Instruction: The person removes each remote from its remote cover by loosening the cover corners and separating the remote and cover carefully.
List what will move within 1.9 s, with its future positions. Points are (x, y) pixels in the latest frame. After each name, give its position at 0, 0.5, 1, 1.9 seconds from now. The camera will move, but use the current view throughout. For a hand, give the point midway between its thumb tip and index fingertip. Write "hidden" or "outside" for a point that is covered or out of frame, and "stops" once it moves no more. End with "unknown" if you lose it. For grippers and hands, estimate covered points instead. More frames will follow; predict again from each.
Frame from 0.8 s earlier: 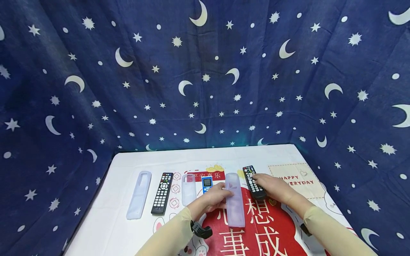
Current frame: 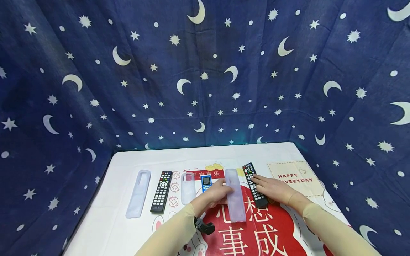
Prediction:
right hand: (262, 192) (262, 191) (262, 189) (263, 183)

